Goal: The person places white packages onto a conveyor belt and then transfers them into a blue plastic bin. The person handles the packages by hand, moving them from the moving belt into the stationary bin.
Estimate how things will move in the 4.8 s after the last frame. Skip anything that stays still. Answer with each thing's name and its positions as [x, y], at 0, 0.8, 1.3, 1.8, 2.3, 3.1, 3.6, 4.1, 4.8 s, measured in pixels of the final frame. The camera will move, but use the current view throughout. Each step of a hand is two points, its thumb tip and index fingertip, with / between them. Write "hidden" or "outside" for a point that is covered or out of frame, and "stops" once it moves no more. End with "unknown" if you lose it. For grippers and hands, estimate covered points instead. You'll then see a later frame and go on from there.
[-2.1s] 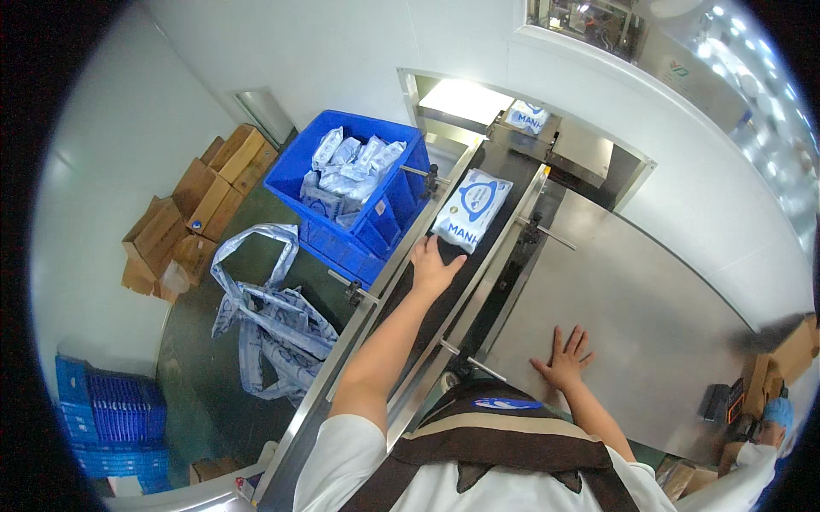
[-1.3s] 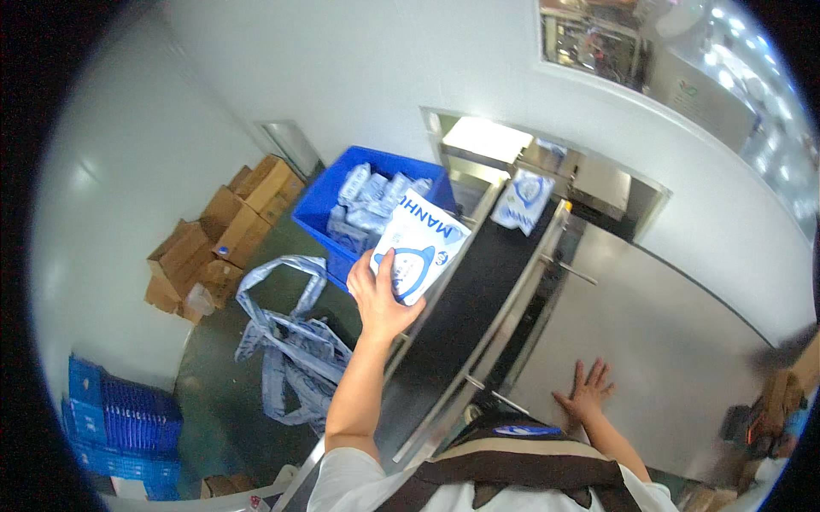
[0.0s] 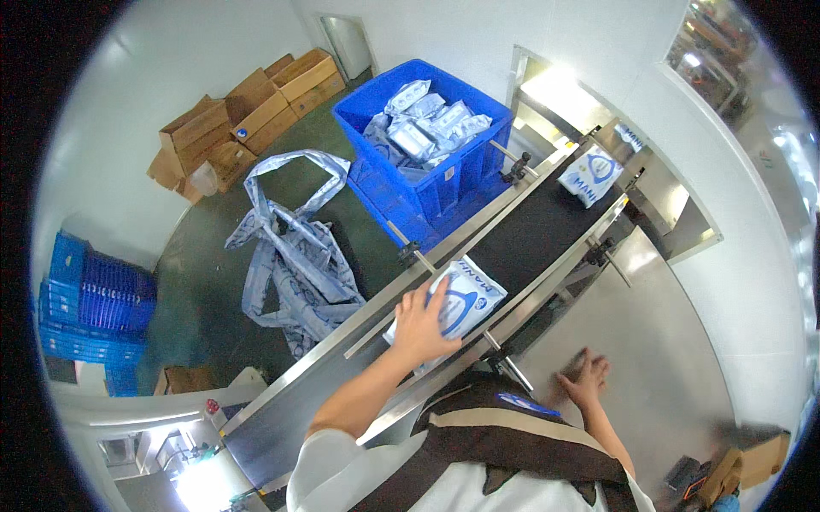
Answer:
white wipes package: [455, 305] [540, 206] [493, 193] [480, 44] hidden hidden hidden hidden hidden
white wipes package: [591, 175] [591, 175] [591, 175] [380, 364] [349, 375] hidden hidden hidden hidden
white wipes package: hidden [628, 158] [628, 158] [628, 158] [628, 158] [355, 380] [394, 342] [434, 48] hidden
white wipes package: hidden hidden hidden [608, 157] [608, 157] [608, 157] [608, 157] [608, 157] [358, 380]
left hand: [456, 337]/[445, 277] [430, 309]/[435, 303] [436, 328]/[440, 313] [385, 411]/[354, 362] [355, 421]/[312, 387] [334, 399]/[342, 400] [348, 376]/[361, 379] [338, 384]/[343, 380] [314, 403]/[325, 412]
right hand: [554, 375]/[586, 348] [534, 247]/[562, 210] [476, 248]/[515, 199] [472, 67]/[488, 67] [405, 372]/[400, 339] [407, 350]/[412, 352] [444, 299]/[435, 285] [459, 184]/[451, 184] [408, 336]/[404, 339]

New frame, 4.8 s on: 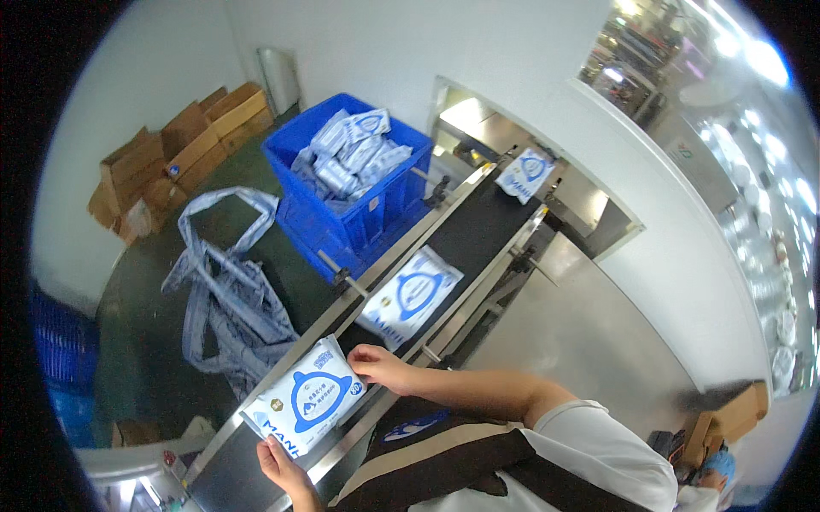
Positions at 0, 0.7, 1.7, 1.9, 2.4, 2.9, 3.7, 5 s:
white wipes package: [307, 397] [507, 367] [520, 361] [495, 380] [519, 394] [553, 390] [597, 357] [569, 386]
white wipes package: [410, 297] [410, 297] [231, 486] [228, 492] [360, 439] [521, 360] [531, 354] [531, 354]
left hand: [268, 437]/[280, 446] [471, 382]/[447, 347] [253, 501]/[216, 470] [250, 508]/[210, 484] [384, 473]/[336, 400] [523, 397]/[502, 350] [337, 441]/[326, 433] [398, 428]/[389, 417]
right hand: [348, 360]/[345, 365] [534, 357]/[514, 337] [532, 365]/[515, 354] [507, 386]/[492, 375] [549, 406]/[518, 383] [583, 394]/[556, 367] [609, 349]/[595, 354] [553, 317]/[562, 300]

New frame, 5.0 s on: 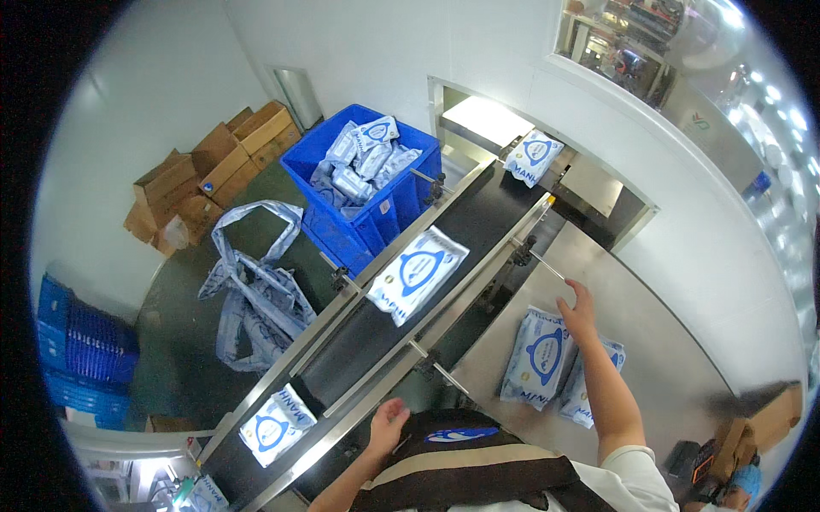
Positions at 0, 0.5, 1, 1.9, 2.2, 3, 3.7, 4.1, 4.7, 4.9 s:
white wipes package: [533, 157] [533, 157] [533, 157] [358, 331] [331, 335] [333, 164] hidden hidden hidden hidden
white wipes package: hidden hidden [500, 191] [500, 191] [500, 191] [380, 309] [328, 235] [343, 155] hidden hidden
left hand: [406, 410]/[400, 401] [416, 382]/[396, 386] [416, 367]/[402, 372] [322, 365]/[323, 366] [298, 330]/[301, 333] [343, 345]/[346, 352] [277, 274]/[293, 267] [457, 317]/[459, 319] [470, 362]/[464, 361] [467, 363]/[462, 361]
right hand: [561, 300]/[570, 282] [556, 264]/[552, 270] [551, 255]/[547, 263] [551, 257]/[547, 265] [553, 258]/[550, 269] [537, 262]/[540, 252] [457, 287]/[450, 282] [560, 272]/[567, 265] [545, 262]/[540, 274] [544, 260]/[538, 272]

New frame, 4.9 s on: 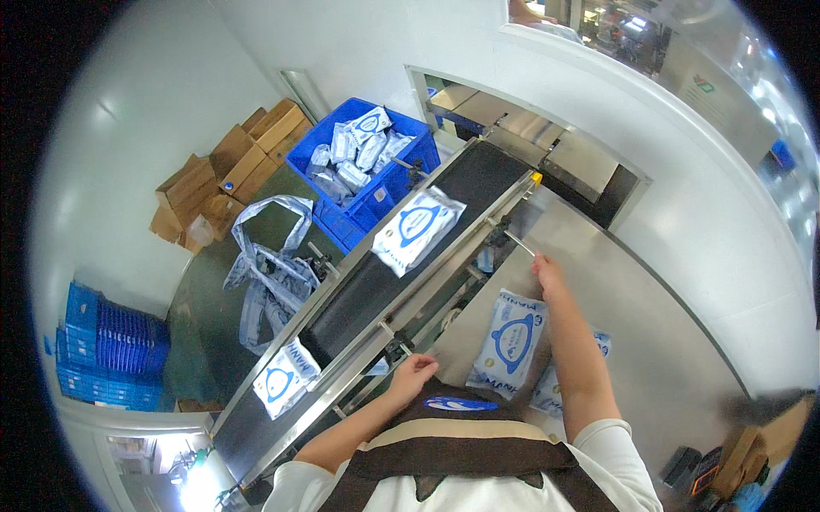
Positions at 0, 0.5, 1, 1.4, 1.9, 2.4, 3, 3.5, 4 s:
white wipes package: [564, 379] [564, 379] [564, 379] [571, 370] [569, 365] stops
white wipes package: [507, 343] [507, 343] [507, 343] [510, 339] [484, 293] [410, 255] [397, 253] [377, 283] [375, 286]
left hand: [436, 366]/[433, 362] [434, 365]/[432, 362] [481, 374]/[473, 344] [523, 373]/[530, 321] [481, 292]/[479, 260] [374, 234]/[415, 230] [355, 236]/[393, 226] [312, 278]/[362, 249] [324, 289]/[376, 262]
right hand: [537, 252]/[531, 264] [535, 253]/[529, 264] [551, 260]/[547, 263] [566, 370]/[593, 348] [558, 373]/[598, 349] [565, 368]/[605, 341] [569, 365]/[608, 339] [565, 367]/[603, 342] [560, 366]/[599, 342]

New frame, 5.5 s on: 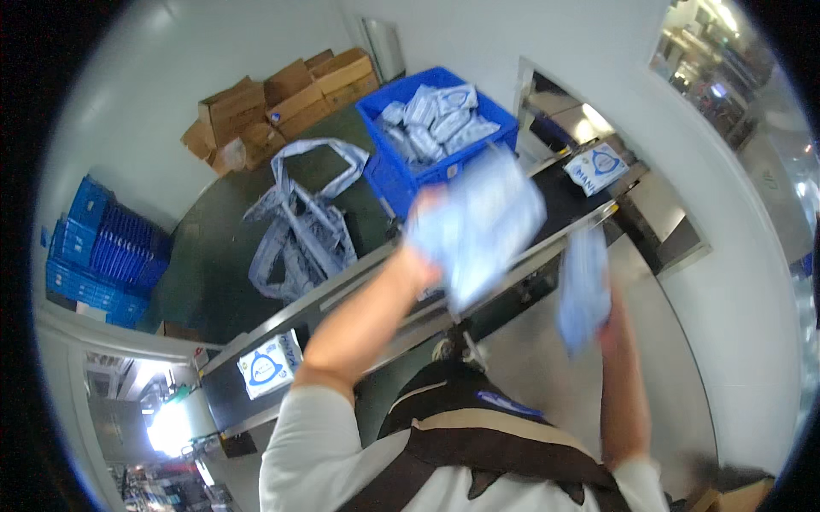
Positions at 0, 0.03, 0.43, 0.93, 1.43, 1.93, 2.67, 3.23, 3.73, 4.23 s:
white wipes package: [584, 288] [565, 241] [398, 76] hidden hidden hidden hidden hidden hidden hidden
white wipes package: [477, 228] [453, 183] [355, 115] hidden hidden hidden hidden hidden hidden hidden
white wipes package: [616, 145] [616, 145] [372, 302] [311, 254] [297, 256] [387, 86] hidden hidden hidden hidden
white wipes package: [596, 168] [596, 168] [596, 168] [596, 168] [435, 278] hidden hidden hidden hidden hidden
white wipes package: hidden hidden [586, 147] [586, 147] [586, 147] [586, 147] [480, 70] hidden hidden hidden
white wipes package: hidden hidden hidden hidden hidden [592, 130] [607, 158] [589, 188] [563, 173] [482, 90]
left hand: [443, 187]/[486, 179] [412, 159]/[460, 151] [370, 339]/[364, 285] [283, 291]/[330, 271] [285, 291]/[328, 272] [310, 150]/[352, 139] [403, 132]/[410, 148] [529, 164]/[547, 177] [499, 165]/[518, 172] [436, 128]/[455, 137]
right hand: [610, 271]/[596, 259] [606, 237]/[590, 228] [408, 300]/[370, 264] [394, 204]/[387, 181] [448, 307]/[403, 268] [421, 88]/[465, 71] [556, 184]/[559, 172] [618, 217]/[606, 207] [612, 197]/[584, 184] [600, 214]/[576, 208]

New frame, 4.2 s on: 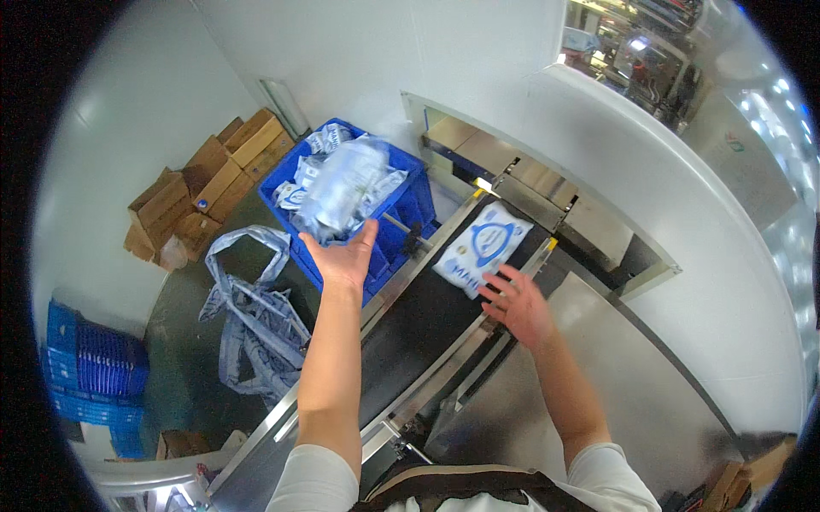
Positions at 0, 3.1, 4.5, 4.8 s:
white wipes package: hidden hidden [420, 315] [394, 368]
left hand: [320, 233]/[349, 226] outside/[304, 504] [241, 259]/[264, 253] [359, 403]/[340, 321]
right hand: [526, 276]/[499, 272] [341, 400]/[341, 370] [401, 349]/[398, 310] [443, 361]/[420, 337]

